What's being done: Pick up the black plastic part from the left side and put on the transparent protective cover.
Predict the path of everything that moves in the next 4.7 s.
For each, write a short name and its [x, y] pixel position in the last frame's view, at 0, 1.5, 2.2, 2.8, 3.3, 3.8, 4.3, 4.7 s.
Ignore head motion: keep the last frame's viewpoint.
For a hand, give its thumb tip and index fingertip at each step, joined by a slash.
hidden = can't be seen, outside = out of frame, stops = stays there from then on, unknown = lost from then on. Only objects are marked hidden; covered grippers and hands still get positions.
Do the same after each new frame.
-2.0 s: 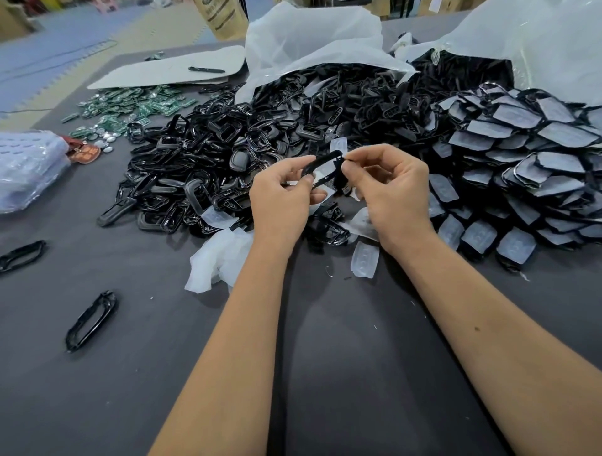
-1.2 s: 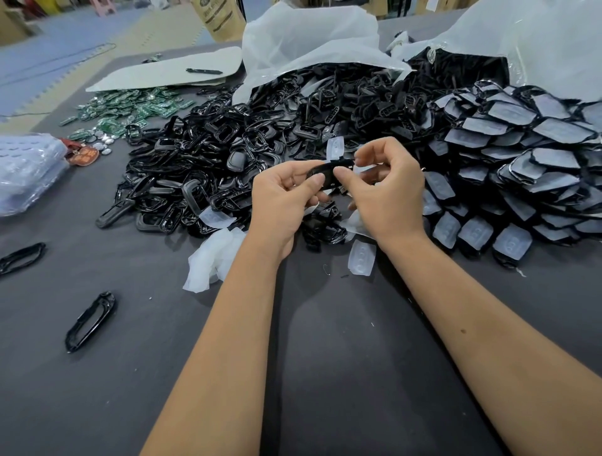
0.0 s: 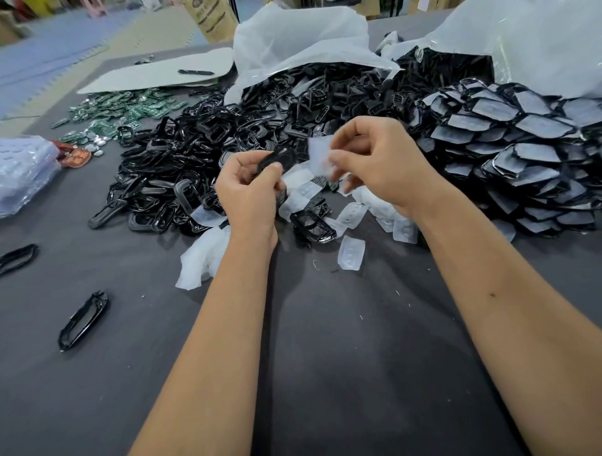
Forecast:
black plastic key fob shell: [277, 163] [302, 165] [317, 173] [320, 176] [321, 176] [321, 177] [320, 172] [322, 172]
translucent protective cover: [321, 155] [339, 163] [315, 176] [320, 178] [321, 178] [321, 179] [320, 173] [322, 174]
left hand: [275, 172]/[267, 162] [294, 178]/[292, 162] [293, 174]/[310, 162] [301, 177]/[317, 165] [313, 180]/[318, 166] [313, 180]/[318, 166] [311, 176]/[313, 162] [316, 176]/[316, 164]
right hand: [334, 158]/[336, 152] [327, 164]/[340, 169] [326, 168]/[333, 171] [329, 164]/[338, 172] [328, 164]/[339, 173] [327, 167]/[341, 174] [327, 166]/[332, 167] [328, 170]/[333, 166]

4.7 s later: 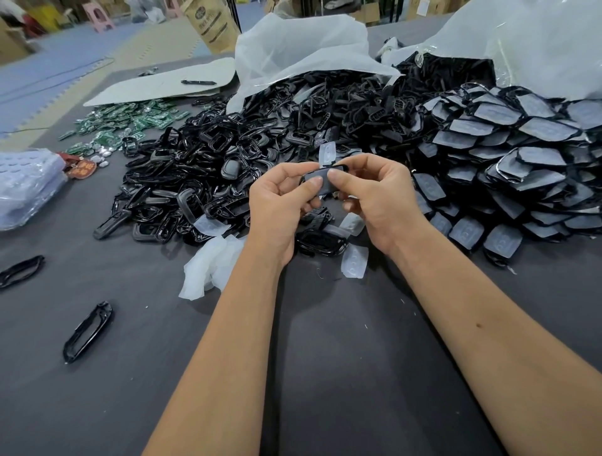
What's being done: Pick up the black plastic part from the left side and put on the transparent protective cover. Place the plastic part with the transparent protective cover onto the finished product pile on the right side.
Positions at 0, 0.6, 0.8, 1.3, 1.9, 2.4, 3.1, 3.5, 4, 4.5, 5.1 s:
black plastic key fob shell: [324, 180] [316, 186] [323, 182] [303, 178] [309, 170] [319, 172] [321, 172] [431, 120] hidden hidden hidden
translucent protective cover: [324, 181] [316, 187] [323, 183] [303, 178] hidden hidden hidden hidden hidden hidden hidden
left hand: [318, 184]/[317, 172] [311, 191]/[310, 181] [318, 188]/[317, 176] [294, 180]/[297, 172] [300, 169]/[304, 168] [306, 172]/[318, 179] [308, 175]/[307, 173] [412, 131]/[438, 118] [385, 153]/[410, 133] [210, 194]/[223, 173] [237, 202]/[224, 195]
right hand: [330, 177]/[334, 174] [329, 180]/[325, 181] [332, 179]/[332, 180] [309, 188]/[305, 164] [324, 178]/[315, 172] [331, 189]/[326, 176] [335, 186]/[330, 163] [460, 121]/[436, 99] [485, 98]/[448, 97] [273, 175]/[261, 184] [268, 214]/[275, 196]

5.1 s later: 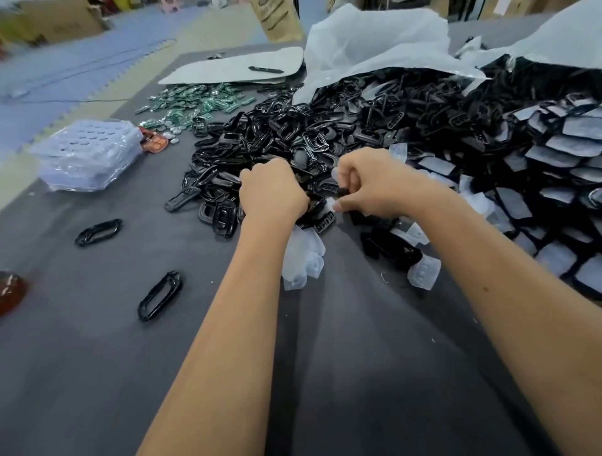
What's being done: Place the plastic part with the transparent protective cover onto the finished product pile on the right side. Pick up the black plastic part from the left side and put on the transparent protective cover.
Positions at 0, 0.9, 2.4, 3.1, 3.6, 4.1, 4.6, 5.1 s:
black plastic key fob shell: hidden [307, 160] [359, 180] [403, 175] [385, 186] [390, 186] [396, 188] [398, 185]
small black button insert: hidden hidden [404, 169] [405, 177] [391, 186] [390, 188] hidden hidden
left hand: [301, 192]/[288, 184] [309, 162]/[306, 163] [352, 164]/[359, 155] [413, 183]/[405, 168] [372, 189]/[375, 174] [371, 179]/[390, 175] [396, 190]/[396, 181] [394, 188]/[395, 178]
right hand: [334, 209]/[344, 192] [362, 146]/[371, 172] [408, 177]/[411, 174] [407, 181]/[415, 186] [412, 178]/[408, 180] [406, 179]/[406, 179] [411, 182]/[414, 182] [411, 182]/[416, 184]

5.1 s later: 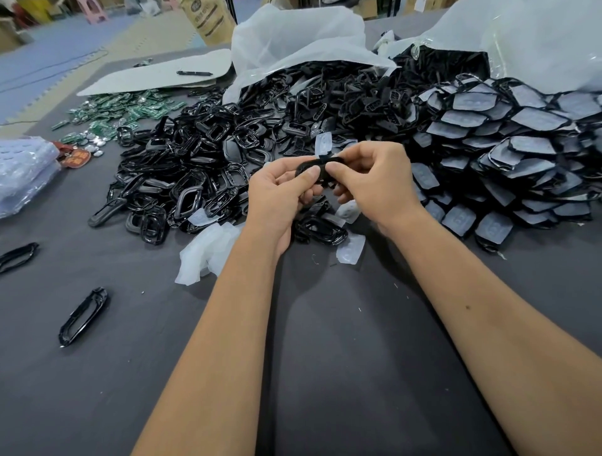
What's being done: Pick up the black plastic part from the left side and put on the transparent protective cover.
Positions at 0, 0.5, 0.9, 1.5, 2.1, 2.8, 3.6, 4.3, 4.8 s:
black plastic key fob shell: [320, 171] [324, 174] [271, 149] [224, 151] [235, 148] [259, 165] [298, 166] [316, 172] [320, 172]
translucent protective cover: hidden hidden hidden [242, 263] [282, 203] [290, 200] [320, 150] [317, 171] [320, 173]
left hand: [316, 175]/[316, 166] [319, 178]/[319, 168] [267, 162]/[263, 147] [223, 165]/[217, 154] [233, 161]/[227, 150] [256, 174]/[250, 165] [294, 176]/[294, 157] [284, 153]/[314, 161] [308, 170]/[318, 161]
right hand: [330, 167]/[336, 168] [328, 178]/[336, 173] [295, 179]/[316, 160] [241, 266]/[251, 262] [291, 197]/[280, 192] [296, 190]/[301, 188] [333, 149]/[332, 150] [326, 161]/[335, 164] [325, 158]/[336, 166]

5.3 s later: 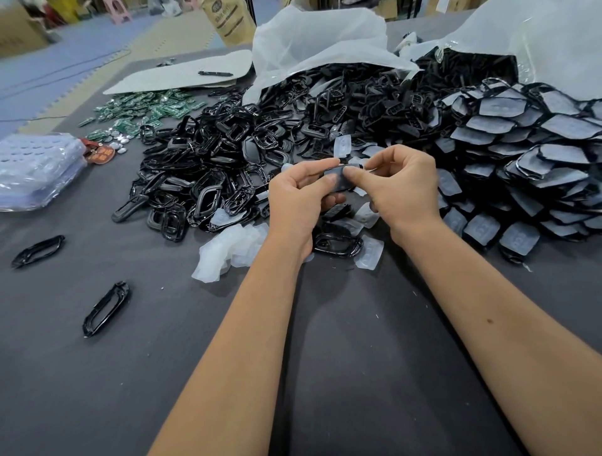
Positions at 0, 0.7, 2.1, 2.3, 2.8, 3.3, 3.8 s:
black plastic key fob shell: [340, 178] [340, 176] [318, 172] [319, 160] [324, 163] [323, 162] [339, 152]
small black button insert: hidden hidden hidden hidden [326, 164] [325, 163] [340, 153]
translucent protective cover: [339, 179] [339, 177] [318, 171] hidden hidden hidden hidden
left hand: [332, 181]/[338, 166] [336, 181]/[338, 167] [307, 171]/[312, 163] [301, 147]/[318, 162] [314, 162]/[318, 165] [313, 160]/[320, 164] [328, 152]/[335, 151]
right hand: [345, 167]/[365, 170] [351, 170]/[351, 166] [324, 181]/[321, 164] [335, 168]/[333, 164] [336, 176]/[333, 159] [334, 179]/[337, 159] [352, 169]/[357, 139]

